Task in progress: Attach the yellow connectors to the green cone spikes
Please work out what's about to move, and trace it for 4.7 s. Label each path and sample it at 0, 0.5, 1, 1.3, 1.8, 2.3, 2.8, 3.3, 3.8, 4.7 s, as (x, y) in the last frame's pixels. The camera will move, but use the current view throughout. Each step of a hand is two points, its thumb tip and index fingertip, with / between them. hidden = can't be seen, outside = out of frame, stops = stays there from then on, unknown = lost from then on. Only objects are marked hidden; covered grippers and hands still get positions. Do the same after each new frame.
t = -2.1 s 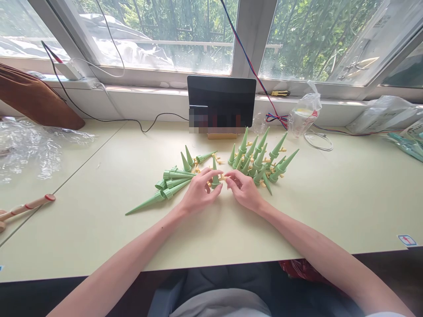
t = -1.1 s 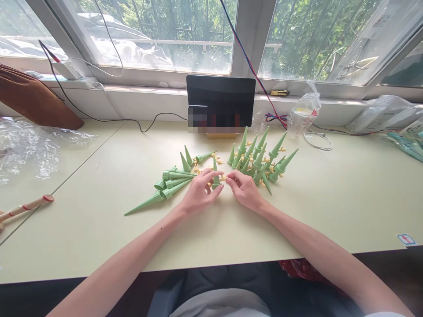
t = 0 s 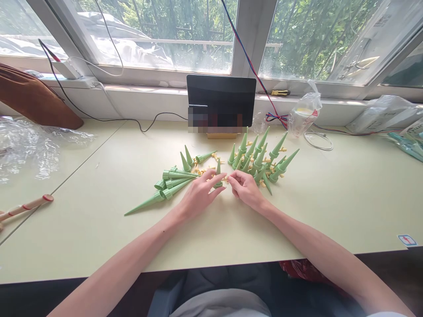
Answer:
green cone spike: (219, 174) (219, 175) (220, 175) (218, 175) (215, 174) (216, 174) (217, 174) (217, 175) (217, 177) (220, 189)
left hand: (222, 187)/(227, 176) (221, 187)/(228, 176) (221, 187)/(228, 177) (222, 187)/(226, 176) (222, 185)/(225, 173) (224, 187)/(226, 175) (224, 187)/(226, 171) (224, 187)/(224, 168) (222, 187)/(217, 160) (225, 195)/(224, 190)

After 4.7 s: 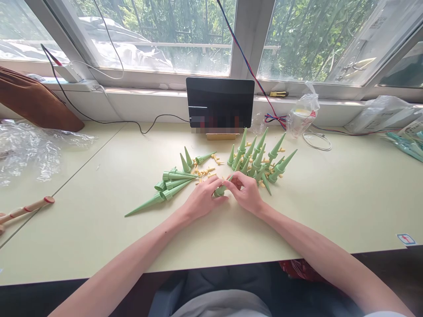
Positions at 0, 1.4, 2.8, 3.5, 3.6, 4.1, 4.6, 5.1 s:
green cone spike: (220, 189) (235, 179) (237, 174) (243, 171) stops
pile of yellow connectors: (205, 172) (205, 172) (205, 172) (205, 172) (207, 172) (213, 172) (212, 178) (213, 181)
left hand: (224, 196)/(223, 191) (224, 193)/(227, 183) (223, 188)/(226, 185) (215, 177)/(220, 176) (215, 174)/(220, 173) (225, 164)/(220, 168) (222, 173)/(216, 179) (217, 178)/(218, 181)
right hand: (225, 181)/(228, 186) (232, 180)/(234, 186) (237, 181)/(237, 176) (219, 190)/(231, 201) (218, 191)/(231, 201) (224, 185)/(222, 187) (225, 186)/(223, 186) (226, 187)/(220, 187)

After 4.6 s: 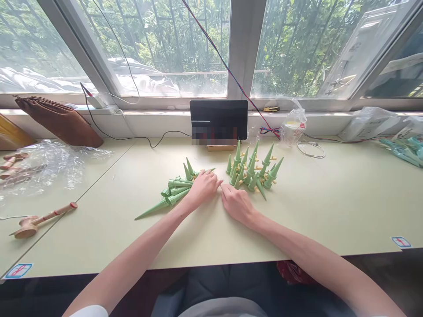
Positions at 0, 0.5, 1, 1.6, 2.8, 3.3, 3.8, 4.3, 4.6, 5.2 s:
green cone spike: hidden hidden hidden (183, 190) (204, 178) (211, 179) (208, 177) stops
left hand: (222, 181)/(216, 186) (217, 185)/(218, 187) (184, 195)/(183, 198) (186, 194)/(185, 200) (211, 184)/(211, 183) (214, 187)/(213, 185) (209, 182)/(215, 179) (209, 180)/(211, 179) (209, 181)/(212, 181) (211, 184)/(214, 179)
right hand: (224, 192)/(223, 193) (226, 194)/(220, 194) (227, 192)/(221, 189) (225, 192)/(221, 189) (222, 193)/(217, 190) (223, 194)/(218, 192) (226, 198)/(218, 199) (224, 200)/(219, 201) (221, 199)/(221, 201) (221, 197)/(222, 201)

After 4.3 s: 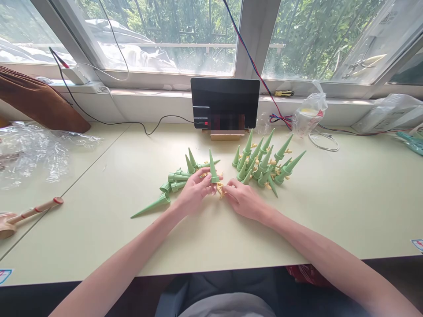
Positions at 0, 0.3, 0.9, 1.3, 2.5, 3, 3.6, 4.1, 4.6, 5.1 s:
green cone spike: (213, 169) (213, 168) (214, 168) (214, 168) (219, 173) (218, 172) (219, 173) (222, 175) stops
yellow connector: hidden (226, 193) (224, 192) (224, 190) (223, 190) (224, 190) (228, 186) stops
left hand: (215, 175)/(216, 173) (215, 175)/(218, 175) (218, 178)/(220, 173) (219, 178)/(222, 171) (223, 184)/(224, 178) (223, 184)/(225, 177) (222, 183)/(224, 178) (223, 186)/(227, 180) (225, 189)/(227, 181) (227, 190)/(229, 183)
right hand: (230, 195)/(224, 196) (227, 194)/(227, 196) (227, 192)/(228, 197) (228, 189)/(228, 194) (226, 191)/(226, 196) (225, 195)/(222, 189) (228, 189)/(230, 189) (231, 186)/(231, 185) (231, 186)/(231, 186) (232, 185)/(232, 190)

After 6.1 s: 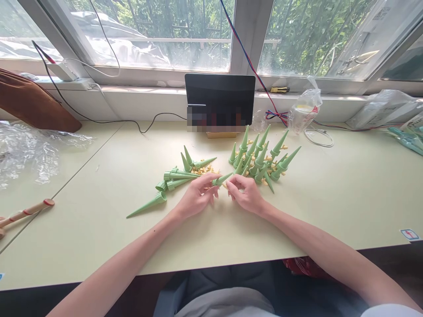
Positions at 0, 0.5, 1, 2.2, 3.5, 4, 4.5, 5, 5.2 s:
yellow connector: (225, 186) (224, 188) (222, 191) (223, 188) (221, 191) (219, 191) (219, 192) (216, 189) (216, 188)
right hand: (227, 183)/(229, 191) (224, 186)/(229, 194) (224, 189)/(227, 197) (224, 183)/(228, 193) (221, 187)/(228, 198) (221, 188)/(226, 197) (221, 189)/(222, 195) (222, 189)/(219, 179) (222, 189)/(217, 178)

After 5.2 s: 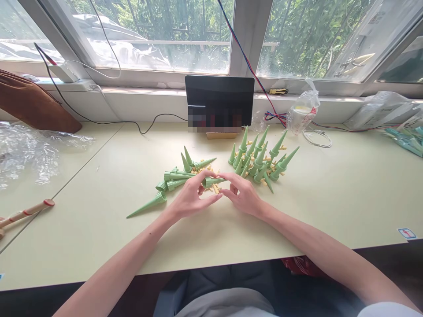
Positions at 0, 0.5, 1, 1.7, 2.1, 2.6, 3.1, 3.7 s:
green cone spike: (213, 182) (216, 181) (222, 185) (225, 188) stops
yellow connector: (215, 188) (218, 188) (221, 194) (223, 196) stops
left hand: (220, 194)/(218, 178) (222, 194)/(217, 175) (224, 199)/(229, 175) (224, 202)/(231, 176) (224, 200)/(231, 177) stops
right hand: (222, 189)/(217, 178) (221, 192)/(219, 183) (219, 198)/(232, 196) (219, 201)/(216, 182) (217, 201)/(215, 184) (216, 202)/(215, 186) (218, 201)/(214, 184) (219, 200)/(215, 186)

